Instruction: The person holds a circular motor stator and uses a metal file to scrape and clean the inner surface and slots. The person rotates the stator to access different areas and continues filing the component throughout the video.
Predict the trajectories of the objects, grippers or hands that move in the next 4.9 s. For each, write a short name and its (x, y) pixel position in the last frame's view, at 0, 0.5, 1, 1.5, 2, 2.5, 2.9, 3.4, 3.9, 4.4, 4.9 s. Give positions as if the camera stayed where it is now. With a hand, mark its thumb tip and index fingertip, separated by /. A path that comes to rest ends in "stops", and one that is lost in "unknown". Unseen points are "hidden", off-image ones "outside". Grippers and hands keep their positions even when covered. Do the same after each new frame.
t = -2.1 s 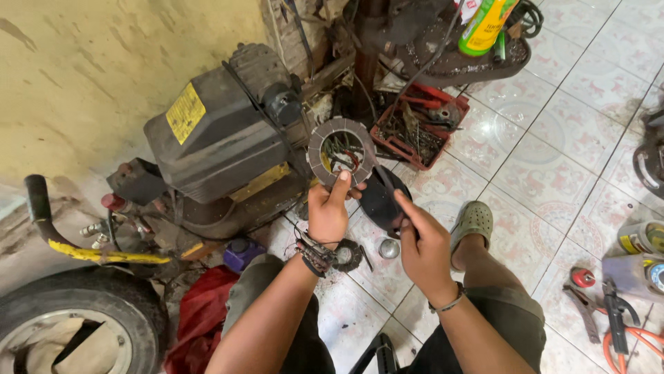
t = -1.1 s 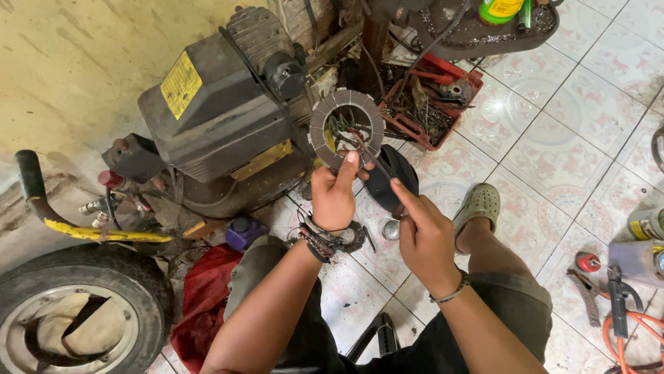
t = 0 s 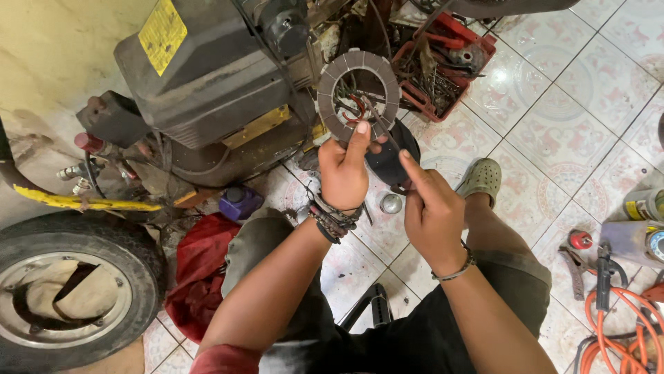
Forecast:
grooved ring-shaped plate: (358, 96) (367, 103) (378, 108) (378, 112) (365, 106) (352, 98) (362, 105) (357, 104) (367, 109) (375, 112) (367, 109)
left hand: (365, 125)/(381, 139) (372, 132)/(386, 146) (375, 141)/(387, 156) (379, 141)/(392, 155) (370, 134)/(386, 151) (354, 123)/(374, 138) (363, 131)/(379, 154) (359, 133)/(373, 152) (366, 135)/(383, 158) (377, 139)/(387, 169) (371, 134)/(380, 165)

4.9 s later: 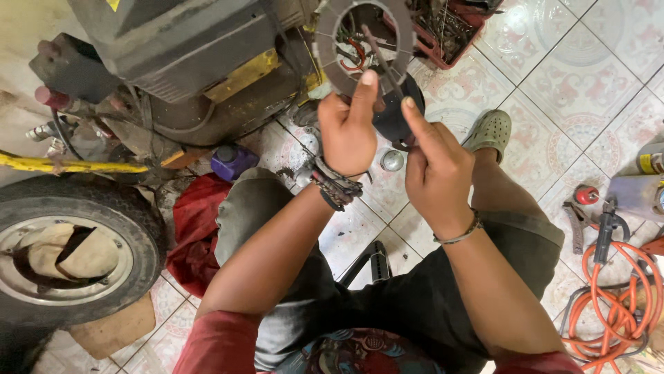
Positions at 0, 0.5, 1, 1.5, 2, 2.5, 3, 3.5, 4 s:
grooved ring-shaped plate: (364, 43) (356, 36) (299, 14) (362, 27) (351, 26) (341, 25) (323, 14) (320, 10) (327, 18)
thin metal hacksaw blade: (406, 103) (403, 103) (404, 118) (426, 106) (421, 103) (402, 106) (400, 116) (410, 119) (403, 114)
left hand: (368, 74)/(379, 114) (360, 69)/(369, 107) (309, 41)/(317, 93) (357, 66)/(365, 78) (355, 59)/(366, 101) (348, 59)/(369, 92) (331, 54)/(349, 80) (329, 48)/(338, 81) (334, 53)/(359, 88)
right hand: (428, 140)/(408, 104) (427, 142)/(406, 105) (431, 152)/(407, 119) (445, 130)/(433, 107) (436, 136)/(425, 103) (426, 143)/(404, 107) (421, 149)/(403, 117) (431, 150)/(414, 122) (426, 149)/(406, 114)

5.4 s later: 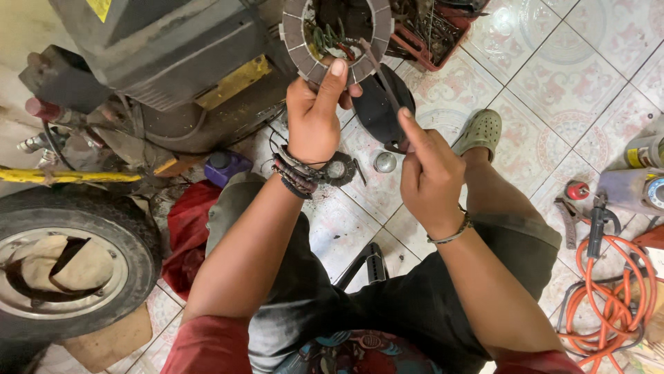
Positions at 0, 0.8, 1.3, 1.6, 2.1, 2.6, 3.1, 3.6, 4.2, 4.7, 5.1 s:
grooved ring-shaped plate: (336, 29) (338, 37) (339, 38) (291, 16) (333, 30) (322, 26) (328, 30) (324, 36) (297, 14) (330, 28) (331, 33)
thin metal hacksaw blade: (403, 113) (395, 111) (393, 113) (381, 133) (415, 131) (401, 132) (403, 128) (390, 126) (414, 126) stops
left hand: (340, 63)/(356, 97) (344, 69)/(366, 104) (344, 74)/(360, 94) (301, 55)/(321, 77) (333, 70)/(348, 94) (329, 61)/(334, 116) (336, 66)/(350, 111) (332, 70)/(340, 112) (302, 43)/(312, 83) (330, 59)/(328, 109) (329, 62)/(336, 102)
right hand: (422, 144)/(405, 114) (417, 146)/(396, 112) (411, 145)/(393, 114) (406, 165)/(382, 135) (430, 159)/(414, 133) (423, 163)/(405, 133) (423, 161)/(407, 130) (413, 158)/(394, 126) (432, 161)/(420, 128) (440, 156)/(423, 128) (440, 158)/(420, 128)

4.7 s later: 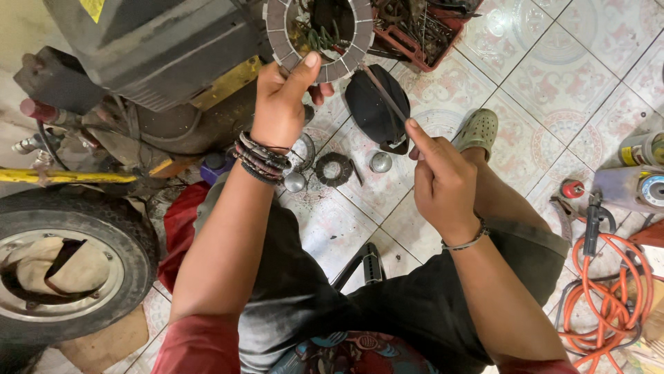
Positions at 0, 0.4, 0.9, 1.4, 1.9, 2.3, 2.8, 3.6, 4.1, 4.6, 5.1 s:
grooved ring-shaped plate: (319, 26) (320, 31) (333, 37) (305, 21) (328, 29) (335, 38) (312, 24) (323, 35) (309, 24) (342, 30) (398, 84)
thin metal hacksaw blade: (409, 125) (406, 125) (408, 122) (416, 120) (404, 123) (403, 121) (403, 125) (398, 123) (395, 126) (442, 89) (451, 92)
left hand: (319, 57)/(319, 106) (318, 59)/(326, 99) (331, 66)/(325, 112) (308, 53)/(313, 103) (328, 59)/(339, 101) (337, 67)/(343, 111) (321, 55)/(342, 96) (331, 66)/(353, 98) (316, 59)/(334, 72) (342, 68)/(352, 91) (385, 111)/(385, 129)
right hand: (430, 153)/(413, 124) (431, 154)/(410, 125) (432, 152)/(413, 123) (433, 150)/(421, 121) (424, 154)/(407, 125) (423, 152)/(407, 120) (423, 154)/(408, 125) (422, 156)/(401, 124) (421, 155)/(397, 127) (434, 131)/(450, 89) (446, 109)/(471, 69)

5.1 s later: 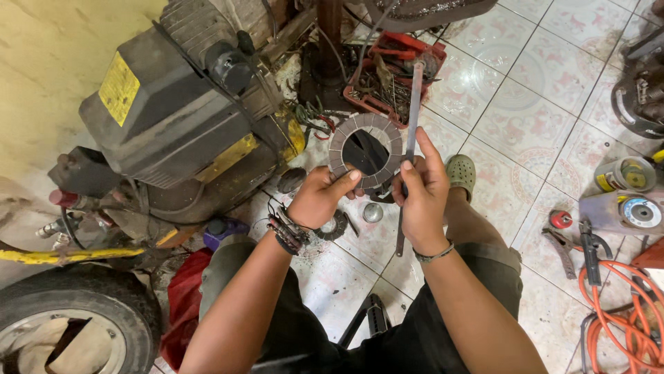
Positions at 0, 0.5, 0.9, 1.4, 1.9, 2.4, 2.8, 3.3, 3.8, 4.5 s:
grooved ring-shaped plate: (365, 150) (365, 152) (365, 155) (376, 190) (358, 212) (353, 200) (373, 180) (381, 192) (399, 196) (420, 152)
thin metal hacksaw blade: (410, 152) (402, 149) (401, 149) (408, 172) (412, 188) (399, 177) (400, 156) (395, 162) (387, 164) (505, 108)
left hand: (357, 172)/(360, 187) (348, 170)/(351, 176) (354, 175)/(338, 186) (351, 188)/(353, 170) (339, 211)/(339, 186) (334, 190)/(318, 157) (315, 187)/(311, 146) (321, 179)/(320, 147) (310, 135)/(341, 112) (304, 98)/(349, 71)
right hand: (408, 165)/(422, 133) (404, 164)/(414, 129) (401, 169)/(412, 136) (406, 186)/(421, 149) (411, 205)/(430, 163) (396, 185)/(412, 146) (394, 161)/(399, 135) (393, 173)/(390, 151) (410, 171)/(386, 159) (427, 122)/(410, 108)

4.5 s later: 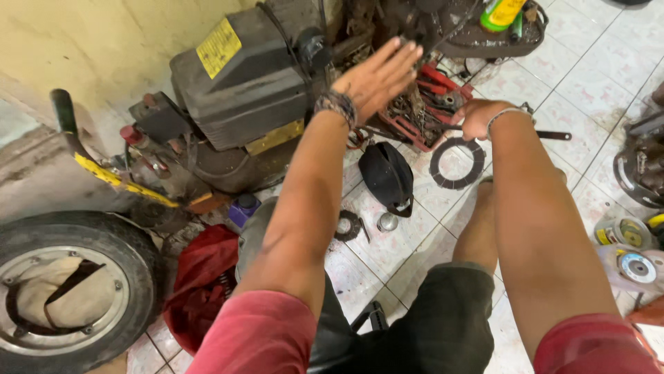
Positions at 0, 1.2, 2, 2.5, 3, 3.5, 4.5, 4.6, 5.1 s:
grooved ring-shaped plate: (456, 163) (433, 157) (381, 94) (399, 64) (396, 88) (412, 77) (357, 60) (361, 59) (361, 49)
thin metal hacksaw blade: (539, 134) (534, 168) (434, 118) (448, 76) (446, 83) (464, 80) (415, 81) (411, 80) (408, 83)
left hand: (377, 90)/(420, 74) (420, 163)/(413, 161) (356, 86)/(373, 101) (365, 50)/(390, 67) (411, 100)/(399, 111) (424, 94)/(422, 103) (378, 79)/(382, 76) (381, 78)/(386, 75) (385, 73)/(388, 66)
right hand: (469, 136)/(453, 124) (447, 146)/(449, 140) (446, 80)/(407, 115) (473, 66)/(402, 85) (467, 78)/(412, 104) (455, 73)/(420, 104) (427, 75)/(387, 100) (424, 75)/(409, 118) (422, 75)/(407, 119)

